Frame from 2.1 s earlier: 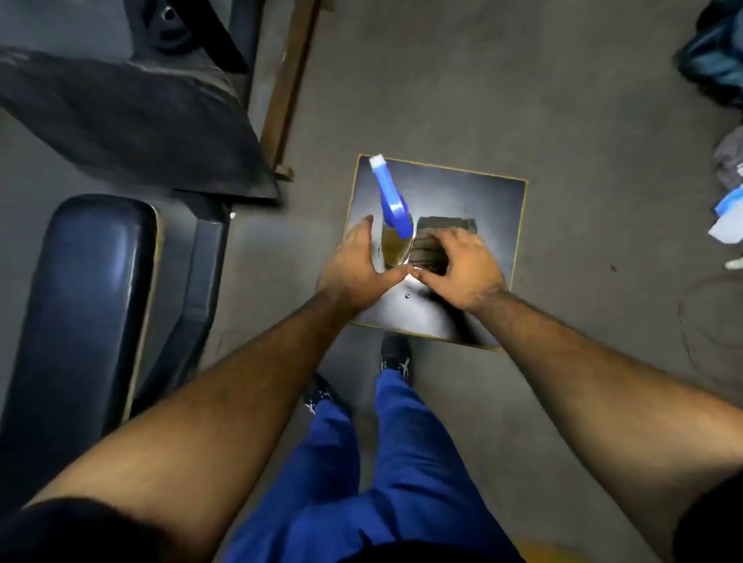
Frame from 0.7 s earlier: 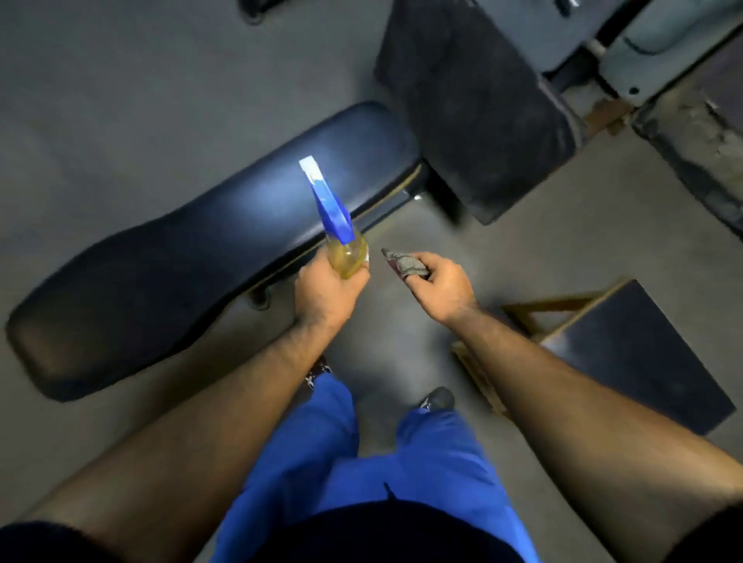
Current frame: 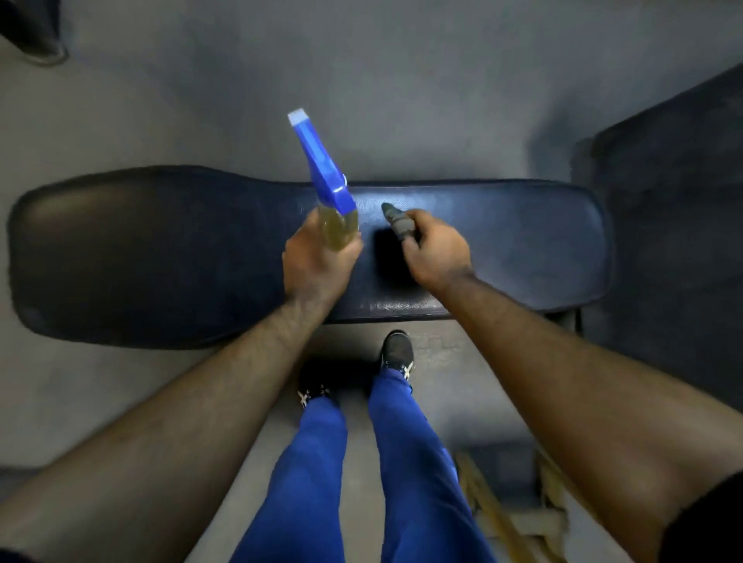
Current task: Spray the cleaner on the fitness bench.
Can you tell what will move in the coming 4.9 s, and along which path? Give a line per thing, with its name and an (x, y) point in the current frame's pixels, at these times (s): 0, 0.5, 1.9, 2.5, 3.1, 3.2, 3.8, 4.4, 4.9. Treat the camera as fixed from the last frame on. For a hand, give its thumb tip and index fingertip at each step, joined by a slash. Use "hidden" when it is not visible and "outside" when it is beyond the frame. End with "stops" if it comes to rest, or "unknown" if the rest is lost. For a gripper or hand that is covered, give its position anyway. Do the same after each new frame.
spray bottle of yellow cleaner with blue nozzle: (336, 211) (339, 222) (167, 226) (87, 253) (116, 263) (137, 260) (237, 269) (362, 306) (392, 352)
folded olive-green rag: (402, 224) (401, 238) (410, 239) stops
left hand: (362, 228)/(340, 220) (361, 234)/(344, 230) (123, 235)/(91, 206) (68, 250)/(38, 244) (89, 250)/(55, 238) (132, 251)/(98, 237) (227, 265)/(199, 244) (297, 261)/(270, 235) (297, 260)/(270, 235)
right hand: (404, 229)/(402, 224) (389, 266)/(384, 237) (108, 194)/(113, 184) outside/(26, 216) (37, 223)/(58, 219) (56, 214)/(82, 211) (170, 215)/(189, 212) (310, 227)/(328, 233) (342, 279)/(358, 278)

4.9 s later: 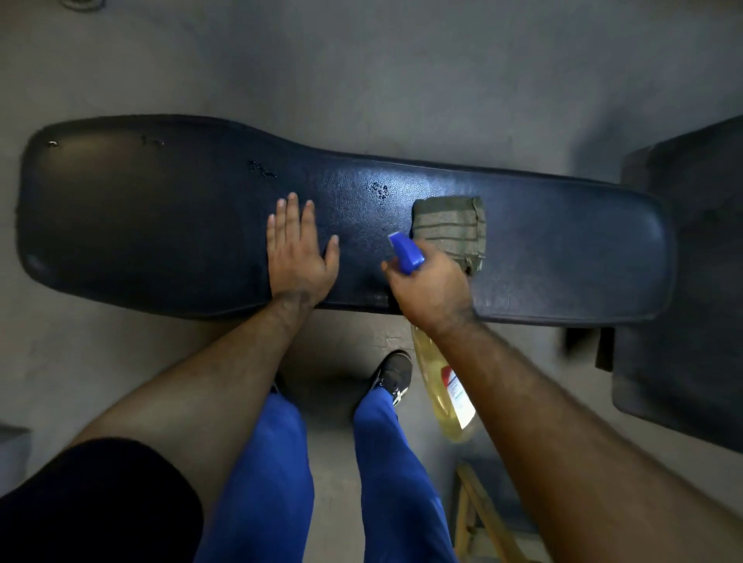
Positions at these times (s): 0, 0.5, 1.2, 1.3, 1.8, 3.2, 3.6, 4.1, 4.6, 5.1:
spray bottle of yellow cleaner with blue nozzle: (433, 348) (374, 395) (261, 369) (245, 346) (205, 294) (193, 342) (319, 304) (538, 253) (592, 225) (601, 227)
left hand: (332, 236)/(304, 205) (259, 252)/(231, 225) (111, 254)/(88, 229) (69, 243)/(41, 221) (46, 239)/(20, 221) (72, 272)/(42, 233) (264, 312)/(274, 259) (560, 316)/(554, 264) (624, 274)/(617, 228) (587, 285)/(568, 211)
right hand: (386, 260)/(401, 261) (311, 311)/(331, 325) (144, 300)/(171, 306) (114, 276)/(144, 281) (39, 221)/(69, 221) (49, 307)/(58, 304) (237, 307)/(213, 284) (575, 255)/(584, 213) (671, 225)/(651, 203) (649, 251)/(673, 222)

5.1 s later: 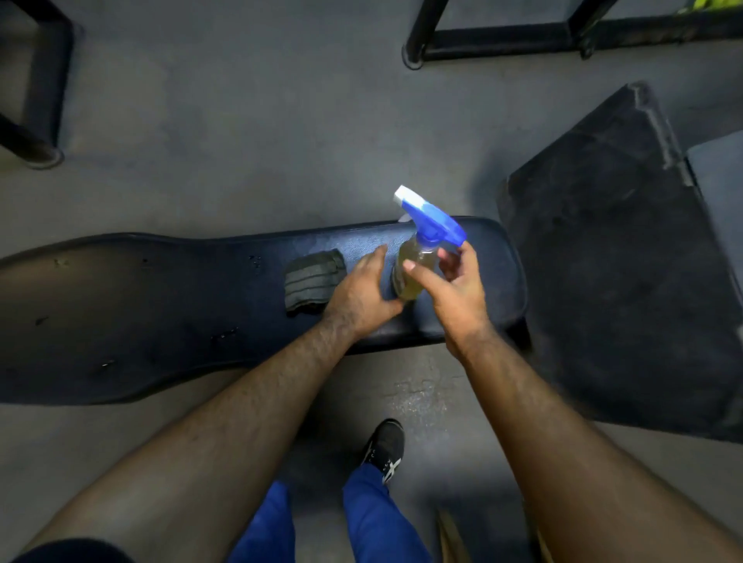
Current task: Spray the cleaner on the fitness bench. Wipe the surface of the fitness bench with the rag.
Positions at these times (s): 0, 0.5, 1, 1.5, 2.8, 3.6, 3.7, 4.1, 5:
spray bottle of yellow cleaner with blue nozzle: (419, 253) (449, 268) stops
folded olive-green rag: (315, 281) (316, 280) (330, 280) (333, 279) (298, 253) (256, 325) (269, 319) (278, 304) (237, 262)
left hand: (403, 301)/(379, 247) (324, 323)/(313, 293) (227, 288)/(220, 267) (224, 284)/(212, 261) (195, 292)/(189, 269) (186, 288)/(190, 270) (177, 289)/(186, 272) (133, 309)/(130, 284) (109, 304)/(101, 276)
right hand: (398, 267)/(436, 240) (324, 315)/(344, 296) (271, 291)/(280, 263) (287, 287)/(294, 259) (251, 257)/(253, 234) (205, 351)/(206, 320) (226, 347)/(221, 318) (222, 312)/(229, 286) (173, 271)/(187, 246)

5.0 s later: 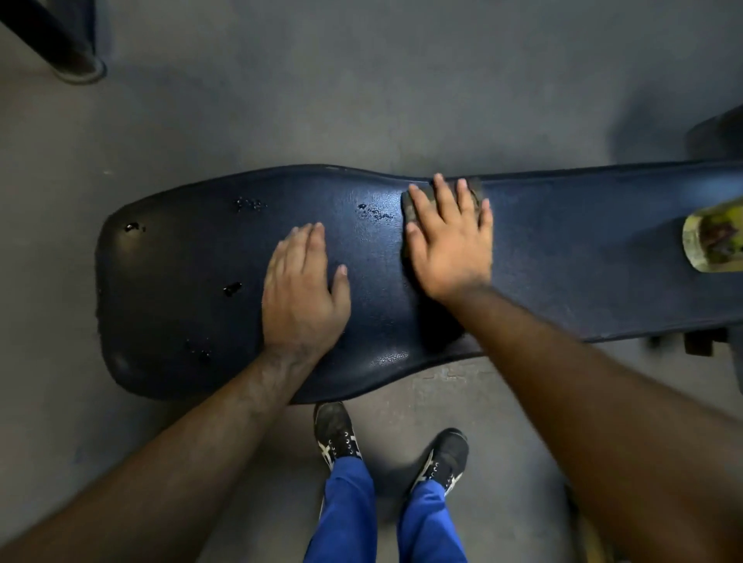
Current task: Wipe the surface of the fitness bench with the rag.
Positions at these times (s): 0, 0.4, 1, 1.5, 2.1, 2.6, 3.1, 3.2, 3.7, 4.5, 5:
folded olive-green rag: (442, 215) (366, 208) (382, 256) (391, 310) (350, 351) (371, 296) (288, 257) (327, 213) (280, 214) (263, 353) (276, 316)
left hand: (332, 269)/(310, 228) (323, 262)/(304, 225) (315, 262)/(305, 228) (293, 316)/(281, 273) (273, 317)/(273, 277) (228, 289)/(208, 246) (223, 287)/(214, 249) (222, 286)/(212, 249) (219, 287)/(208, 249) (180, 310)/(181, 271) (150, 315)/(137, 275)
right hand: (413, 225)/(417, 188) (346, 238)/(334, 203) (365, 287)/(349, 249) (361, 333)/(357, 289) (320, 365)/(324, 320) (339, 303)/(351, 262) (272, 277)/(266, 236) (295, 216)/(310, 179) (259, 226)/(255, 193) (238, 390)/(229, 342) (238, 329)/(251, 282)

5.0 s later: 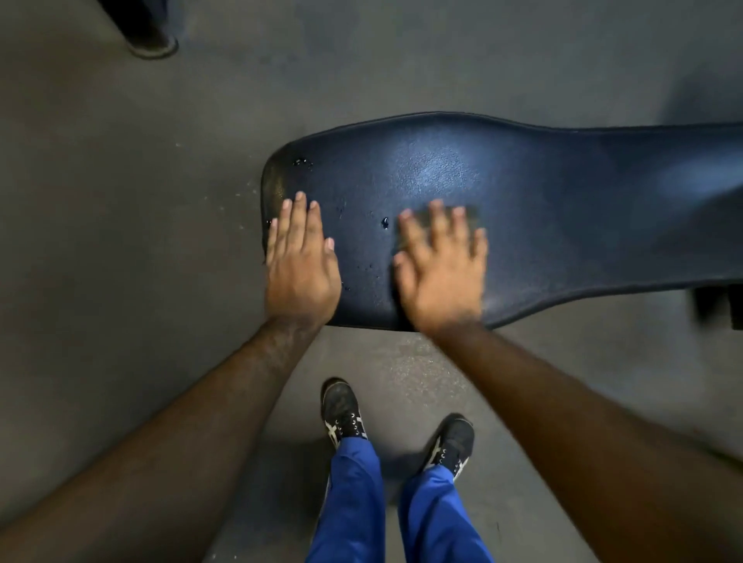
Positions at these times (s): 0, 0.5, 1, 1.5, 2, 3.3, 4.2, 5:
folded olive-green rag: (438, 244) (406, 191) (322, 164) (304, 170) (327, 196) (362, 265) (343, 189) (364, 184)
left hand: (325, 239)/(309, 203) (311, 238)/(292, 205) (311, 242)/(287, 209) (304, 242)/(281, 214) (294, 247)/(281, 221) (283, 312)/(264, 282) (312, 248)/(283, 218) (390, 172)/(346, 150)
right hand: (403, 255)/(411, 214) (388, 208)/(378, 172) (309, 185)/(287, 163) (294, 199)/(265, 184) (308, 217)/(285, 189) (331, 292)/(325, 249) (321, 209)/(305, 174) (432, 165)/(420, 133)

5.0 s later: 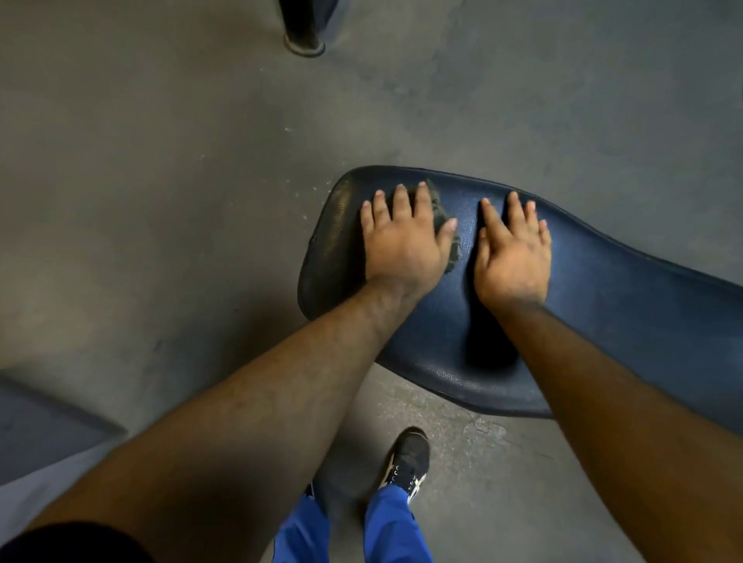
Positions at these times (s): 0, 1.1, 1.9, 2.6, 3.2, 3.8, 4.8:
folded olive-green rag: (418, 226) (425, 219) (415, 317) (453, 282) (497, 217) (537, 307) (591, 356)
left hand: (446, 225)/(415, 191) (459, 228)/(448, 190) (434, 326)/(432, 284) (481, 296)/(473, 252) (529, 224)/(517, 187) (565, 320)/(557, 278) (621, 377)/(608, 330)
right hand: (489, 234)/(490, 201) (489, 237)/(485, 202) (491, 307)/(513, 273) (527, 324)/(544, 286) (584, 299)/(602, 267) (616, 333)/(630, 297) (675, 348)/(690, 313)

